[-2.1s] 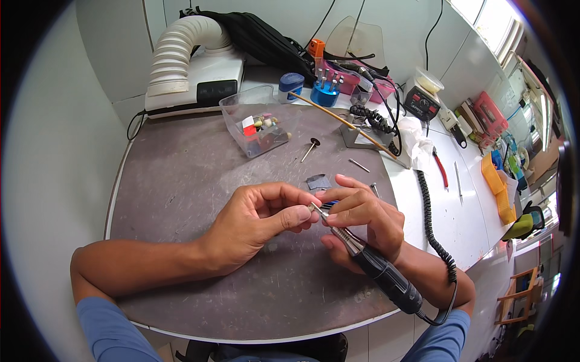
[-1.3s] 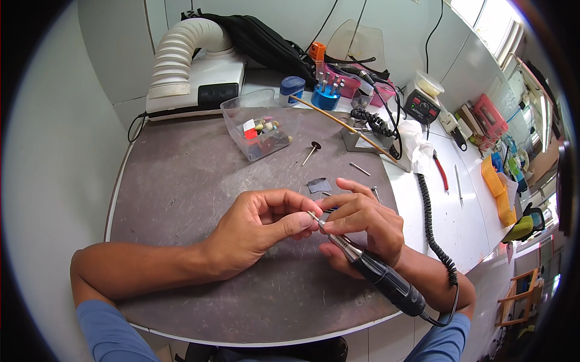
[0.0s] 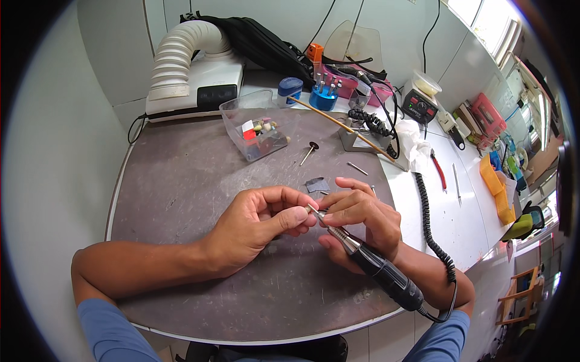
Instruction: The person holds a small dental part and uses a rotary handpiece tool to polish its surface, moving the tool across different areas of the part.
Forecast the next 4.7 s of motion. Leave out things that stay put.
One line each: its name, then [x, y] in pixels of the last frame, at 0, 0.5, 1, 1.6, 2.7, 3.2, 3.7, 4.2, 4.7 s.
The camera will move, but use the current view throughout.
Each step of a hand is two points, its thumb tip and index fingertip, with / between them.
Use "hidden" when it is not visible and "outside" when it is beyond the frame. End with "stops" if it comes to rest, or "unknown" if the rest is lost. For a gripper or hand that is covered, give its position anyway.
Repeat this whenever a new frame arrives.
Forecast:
black and silver rotary handpiece: [375, 264] [375, 268] [377, 268] [382, 262] [380, 265] [374, 276] [376, 270] stops
right hand: [322, 236]/[330, 221] [320, 237]/[329, 224] [319, 239]/[327, 222] [323, 241]/[334, 220] [323, 239]/[339, 224] [317, 250]/[334, 237] [321, 242]/[338, 230] [321, 238]/[336, 226] [321, 238]/[338, 225]

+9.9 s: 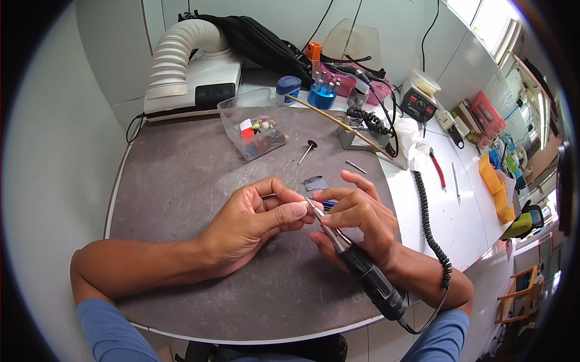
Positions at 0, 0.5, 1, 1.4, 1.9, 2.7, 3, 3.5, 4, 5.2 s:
black and silver rotary handpiece: [362, 267] [360, 268] [361, 268] [365, 266] [359, 272] [363, 271] [365, 271] [360, 278] [360, 279] [367, 267]
left hand: [300, 210]/[298, 203] [301, 209]/[295, 207] [300, 210]/[294, 207] [301, 205]/[301, 198] [301, 209]/[303, 203] [302, 209]/[301, 204] [301, 206]/[301, 200] [302, 209]/[305, 201] stops

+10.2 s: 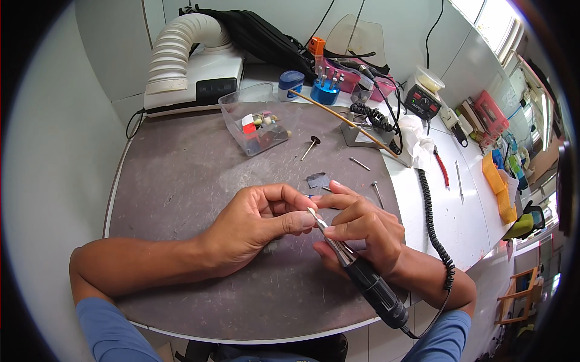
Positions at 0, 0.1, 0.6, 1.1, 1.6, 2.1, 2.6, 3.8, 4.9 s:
left hand: [308, 220]/[308, 211] [307, 220]/[307, 211] [307, 222]/[309, 211] [307, 220]/[308, 210] [309, 219]/[309, 211] [306, 222]/[308, 210] [307, 220]/[308, 208] [302, 210]/[312, 198] [306, 219]/[311, 208]
right hand: [316, 239]/[329, 229] [316, 239]/[329, 229] [316, 239]/[328, 229] [317, 237]/[330, 229] [318, 237]/[331, 227] [317, 237]/[329, 229] [316, 237]/[330, 227] [318, 244]/[333, 240] [319, 238]/[330, 228]

